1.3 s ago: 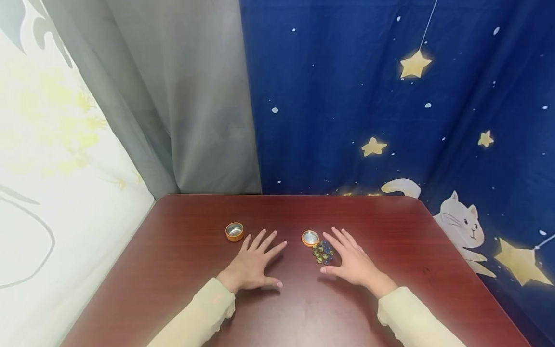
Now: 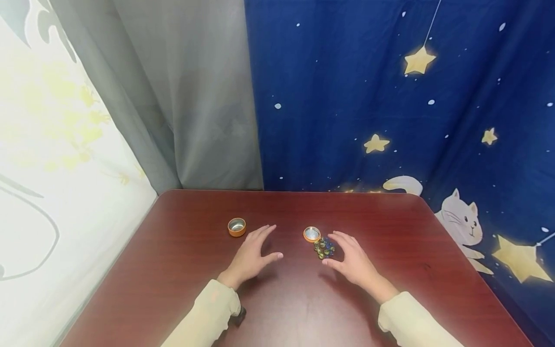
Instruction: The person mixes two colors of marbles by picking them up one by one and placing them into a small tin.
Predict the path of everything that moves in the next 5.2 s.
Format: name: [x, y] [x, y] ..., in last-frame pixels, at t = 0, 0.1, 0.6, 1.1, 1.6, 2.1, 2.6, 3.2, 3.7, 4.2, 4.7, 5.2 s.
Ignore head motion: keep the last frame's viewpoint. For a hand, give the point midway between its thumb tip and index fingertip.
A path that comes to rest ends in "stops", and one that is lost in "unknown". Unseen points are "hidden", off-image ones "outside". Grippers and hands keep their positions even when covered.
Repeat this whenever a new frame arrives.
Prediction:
left hand: [274, 241] [272, 240] [264, 234] [254, 230] [245, 227] [230, 226] [231, 225] [232, 224] [233, 223] [234, 224] [235, 226] [237, 228]
right hand: [321, 249] [322, 250] [324, 255] [325, 261] stops

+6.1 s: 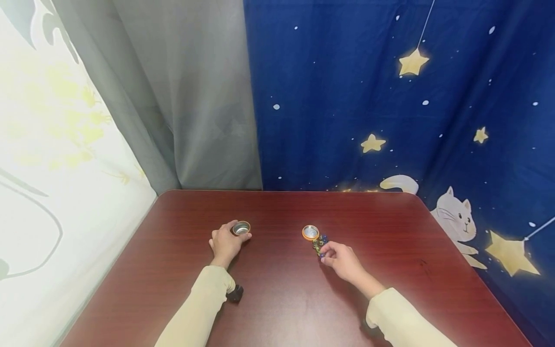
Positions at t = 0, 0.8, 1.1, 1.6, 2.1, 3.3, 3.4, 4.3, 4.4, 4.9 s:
small round orange tin: [241, 229] [246, 231] [246, 232] [248, 233] [250, 234] [255, 239] [256, 239] [258, 239] [259, 240] [262, 244]
blue glass marble: [322, 255] [320, 256] [317, 256] [315, 255] [314, 255] [304, 258] [304, 258] [298, 254] stops
left hand: [239, 228] [244, 231] [245, 232] [246, 234] [248, 235] [253, 239] [254, 240] [257, 240] [257, 240] [260, 245]
right hand: [317, 259] [314, 259] [312, 258] [309, 259] [308, 259] [299, 262] [298, 262] [292, 258] stops

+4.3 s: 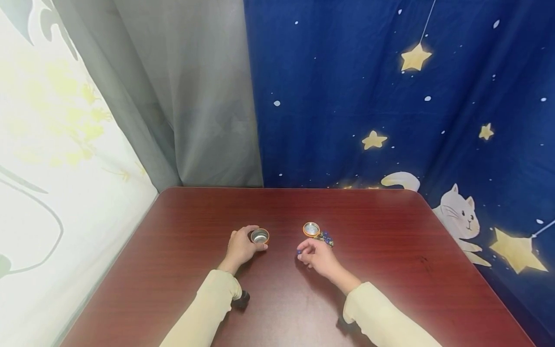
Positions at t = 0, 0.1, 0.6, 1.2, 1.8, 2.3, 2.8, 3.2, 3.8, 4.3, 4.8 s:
small round orange tin: [259, 237] [260, 238] [263, 242] [266, 243] stops
blue glass marble: [299, 252] [299, 251] [299, 253] [294, 252] [290, 250] [283, 249] [278, 249] stops
left hand: [258, 237] [258, 238] [261, 242] [265, 245] [266, 247] stops
right hand: [293, 255] [293, 255] [293, 256] [288, 255] [284, 254] [276, 251] [271, 252] stops

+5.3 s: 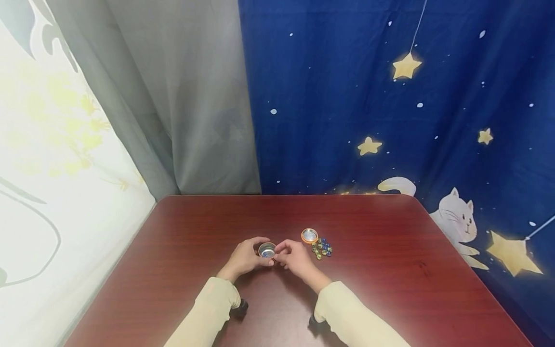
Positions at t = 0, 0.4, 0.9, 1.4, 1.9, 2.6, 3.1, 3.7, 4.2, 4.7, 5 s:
right hand: [269, 256] [276, 258] [280, 260] [282, 261] [286, 263] [292, 265] [295, 264] [304, 263] [307, 261] [310, 258] [311, 257]

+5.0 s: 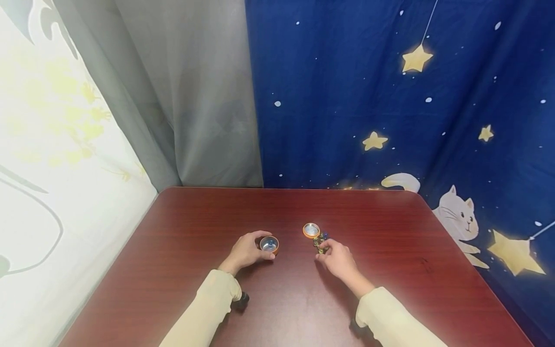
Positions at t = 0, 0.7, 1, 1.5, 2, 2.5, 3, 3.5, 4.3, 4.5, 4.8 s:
yellow glass marble: [322, 252] [322, 252] [321, 250] [321, 252] [320, 253] [318, 253] [316, 254] [314, 254] [311, 254] stops

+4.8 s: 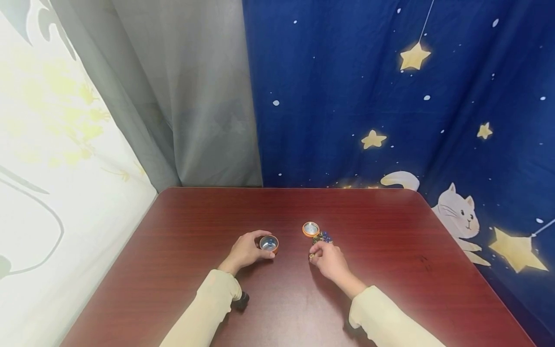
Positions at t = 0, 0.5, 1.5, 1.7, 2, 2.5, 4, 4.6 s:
yellow glass marble: [311, 255] [308, 255] [299, 253] [297, 253] [295, 252] [292, 252] [278, 247] [275, 246]
right hand: [306, 258] [304, 257] [294, 255] [292, 255] [289, 255] [286, 255] [273, 248] [270, 248]

